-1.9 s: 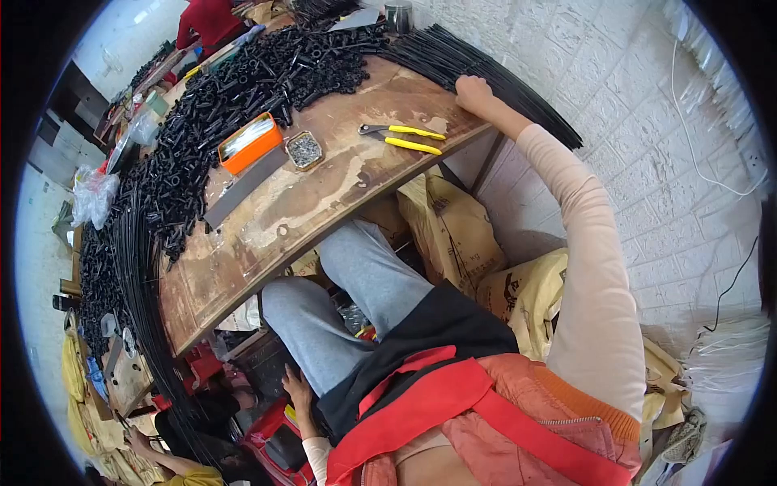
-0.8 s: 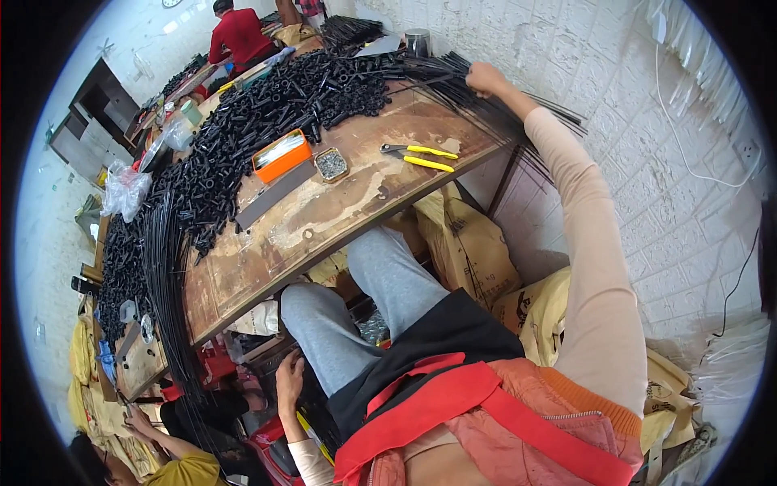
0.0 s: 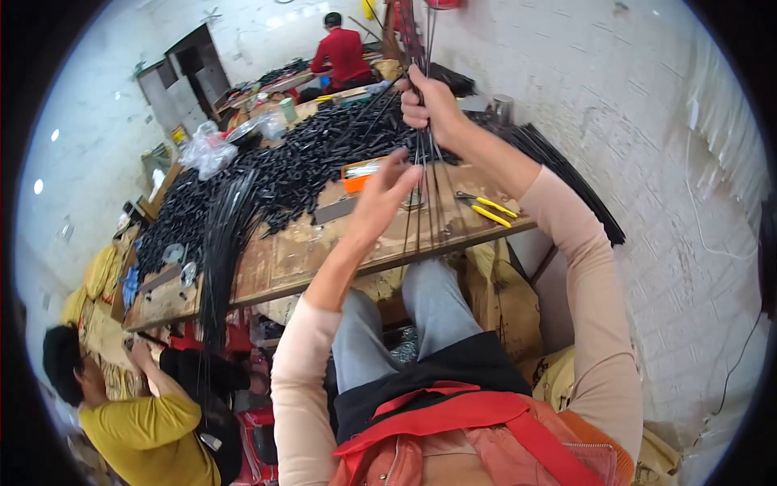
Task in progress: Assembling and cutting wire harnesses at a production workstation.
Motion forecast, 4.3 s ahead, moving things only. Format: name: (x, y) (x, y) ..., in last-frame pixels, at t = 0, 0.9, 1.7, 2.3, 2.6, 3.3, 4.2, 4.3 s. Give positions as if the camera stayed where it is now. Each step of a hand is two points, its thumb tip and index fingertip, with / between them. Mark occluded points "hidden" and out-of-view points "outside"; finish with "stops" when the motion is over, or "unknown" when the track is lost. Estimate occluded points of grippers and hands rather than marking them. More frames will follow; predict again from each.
bundle of thin black ribs: (420, 103) (344, 193) (340, 239) (337, 233) (367, 246) (376, 243) (379, 259) (377, 255)
left hand: (413, 169)/(410, 160) (302, 197)/(317, 197) (339, 234)/(352, 237) (342, 230)/(355, 228) (354, 241)/(383, 234) (367, 210)/(386, 208) (365, 221)/(386, 221) (362, 223)/(387, 222)
right hand: (412, 67)/(401, 89) (370, 102)/(378, 122) (341, 107)/(329, 117) (341, 103)/(334, 108) (330, 91)/(321, 108) (346, 137)/(333, 149) (343, 146)/(330, 157) (344, 151)/(329, 162)

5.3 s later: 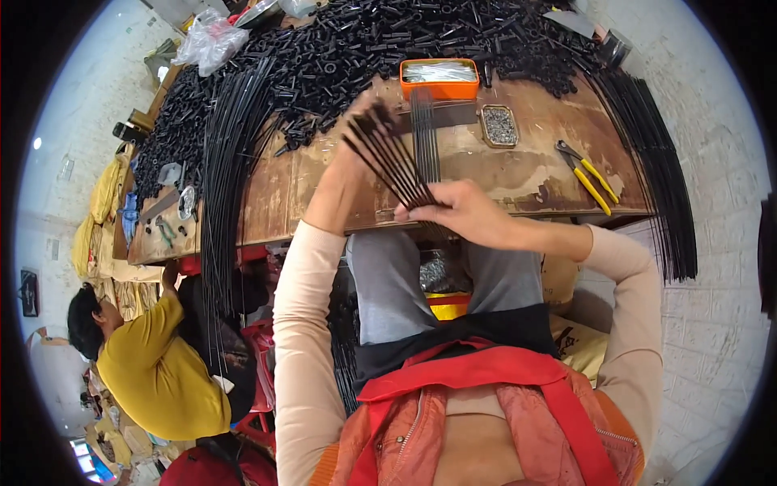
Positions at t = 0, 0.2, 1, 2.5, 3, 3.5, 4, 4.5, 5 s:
bundle of thin black ribs: (422, 194) (430, 189) (438, 177) (443, 182) (430, 192) (431, 195) (433, 199) stops
thin silver wire: hidden hidden hidden hidden (471, 143) (462, 145) (447, 156) (445, 150) (430, 159)
left hand: (371, 98)/(393, 101) (388, 172)/(397, 156) (430, 202)/(435, 171) (452, 204)/(457, 162) (434, 161)/(439, 138) (430, 164)/(435, 142) (433, 168)/(439, 148) (425, 166)/(433, 144) (428, 171)/(433, 144)
right hand: (418, 221)/(406, 218) (420, 211)/(411, 203) (454, 108)/(459, 106) (445, 67)/(443, 63) (498, 164)/(454, 147) (496, 177)/(448, 150) (485, 162)/(455, 148) (512, 161)/(485, 142) (497, 163)/(468, 149)

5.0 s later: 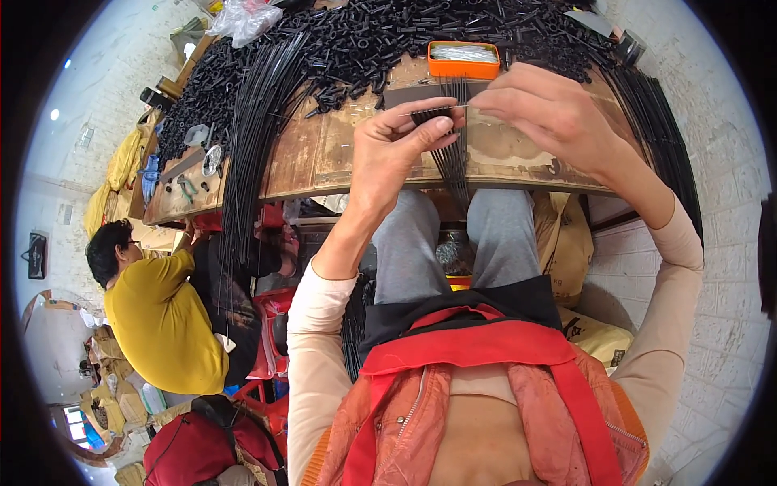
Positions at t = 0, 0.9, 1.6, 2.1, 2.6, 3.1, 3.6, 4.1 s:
bundle of thin black ribs: (448, 151) (453, 142) (454, 146) (454, 145) (454, 145) (454, 144) (455, 175) hidden
thin silver wire: (447, 108) (455, 198) (434, 210) (439, 209) (444, 209) (449, 209) (449, 300) hidden
thin silver wire: hidden hidden (457, 75) (452, 76) (465, 76) (459, 48) (452, 79) (448, 83)
left hand: (445, 121)/(450, 101) (453, 189)/(481, 149) (446, 175)/(478, 150) unknown
right hand: (505, 116)/(479, 100) (467, 55)/(463, 51) (479, 88)/(467, 81) (466, 83)/(460, 78) (481, 84)/(481, 77) (469, 59)/(470, 53) (476, 86)/(466, 79) (476, 88)/(464, 82)

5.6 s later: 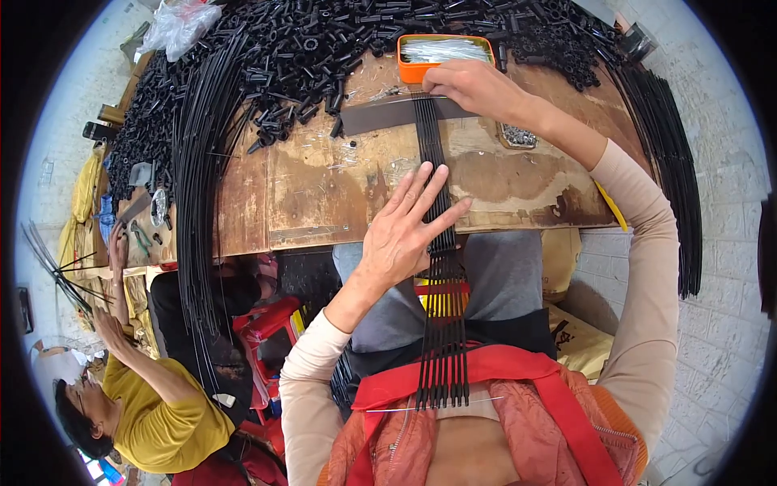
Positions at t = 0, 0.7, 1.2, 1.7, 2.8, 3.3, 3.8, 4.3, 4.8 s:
bundle of thin black ribs: (442, 245) (438, 240) (536, 210) (498, 360) (455, 270) (456, 241) (454, 239) (453, 247) (450, 263)
thin silver wire: (437, 406) (455, 356) hidden hidden hidden hidden hidden hidden hidden
left hand: (419, 234)/(469, 201) (389, 203)/(409, 157) (484, 150)/(498, 166) (445, 236)/(444, 229) (414, 294)/(419, 286) (307, 64)/(288, 63) (267, 95)/(266, 82) (247, 97)/(234, 100) (400, 113)/(393, 104)
right hand: (438, 91)/(432, 85) (492, 228)/(445, 177) (623, 17)/(531, 25) (503, 291)/(541, 234) (454, 266)/(446, 265) (437, 253)/(439, 250) (436, 256)/(438, 252) (436, 240)/(437, 239) (449, 242)/(431, 242)

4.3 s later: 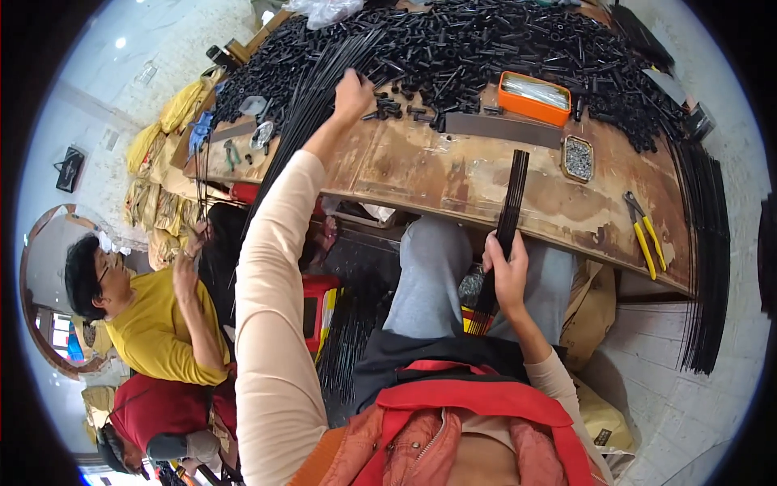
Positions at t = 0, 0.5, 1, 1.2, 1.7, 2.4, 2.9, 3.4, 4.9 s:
bundle of thin black ribs: (503, 243) (496, 254) (470, 364) (467, 369) (465, 366) (470, 370) (470, 371) hidden (467, 380)
thin silver wire: hidden hidden (463, 278) (458, 283) (458, 277) (476, 282) (477, 281) hidden (467, 294)
thin silver wire: hidden hidden (476, 250) (475, 258) (476, 261) (488, 269) (487, 267) hidden (476, 271)
black plastic runner sleeve: hidden (478, 120) (431, 193) (405, 234) (436, 247) (451, 261) (455, 259) (456, 261) (459, 270)
black plastic notched cap: hidden (492, 128) (430, 207) (406, 255) (418, 260) (426, 282) (425, 278) (427, 282) (433, 302)
left hand: (374, 81)/(362, 81) (490, 129)/(487, 122) (484, 213)/(497, 203) (420, 230)/(433, 220) (424, 234)/(434, 223) (441, 260)/(452, 252) (447, 262)/(452, 251) (449, 263)/(458, 256) (454, 286)/(474, 275)
right hand: (490, 239)/(491, 239) (500, 241)/(486, 239) (466, 308)/(463, 302) (463, 316)/(460, 309) (460, 314)/(457, 308) (467, 320)/(464, 314) (468, 319)/(464, 313) unknown

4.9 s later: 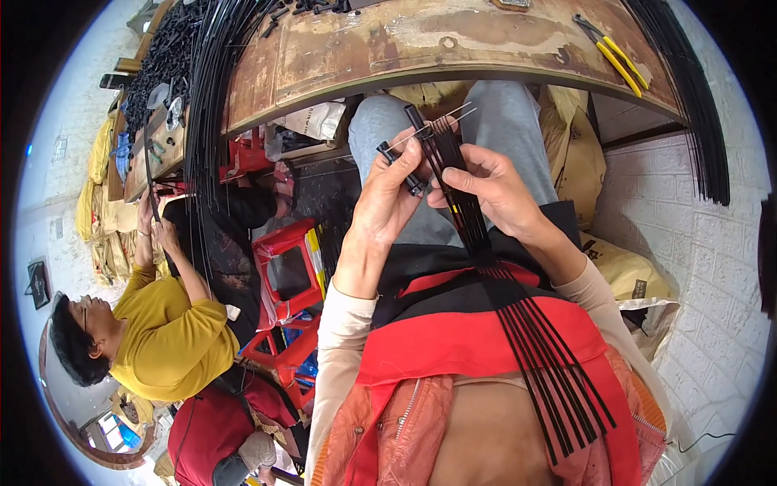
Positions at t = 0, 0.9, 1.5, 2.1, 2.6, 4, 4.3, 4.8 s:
bundle of thin black ribs: (478, 245) (473, 242) (472, 237) (473, 242) (474, 243) (475, 243) (474, 242) (431, 181)
thin silver wire: (431, 124) (434, 117) (427, 117) (432, 114) (428, 115) (435, 114) (437, 115) (423, 97)
thin silver wire: (439, 129) (438, 123) (433, 122) (438, 120) (432, 121) (439, 117) (438, 120) (425, 102)
black plastic runner sleeve: (416, 120) (418, 115) (412, 111) (414, 112) (412, 112) (403, 114) (408, 121) (370, 96)
black plastic notched cap: (401, 168) (406, 74) (390, 80) (390, 77) (394, 77) (384, 84) (385, 86) (346, 66)
left hand: (416, 137)/(436, 123) (446, 72)/(453, 56) (399, 93)/(408, 78) (398, 97)/(398, 86) (396, 97)/(407, 81) (404, 138)/(372, 106) (407, 137)/(394, 96) (372, 140)/(363, 106)
right hand: (449, 170)/(436, 164) (443, 163)/(427, 153) (439, 161)/(422, 145) (439, 160)/(423, 146) (441, 158)/(423, 143) (440, 160)/(420, 146) (442, 161)/(419, 152) (419, 147)/(408, 123)

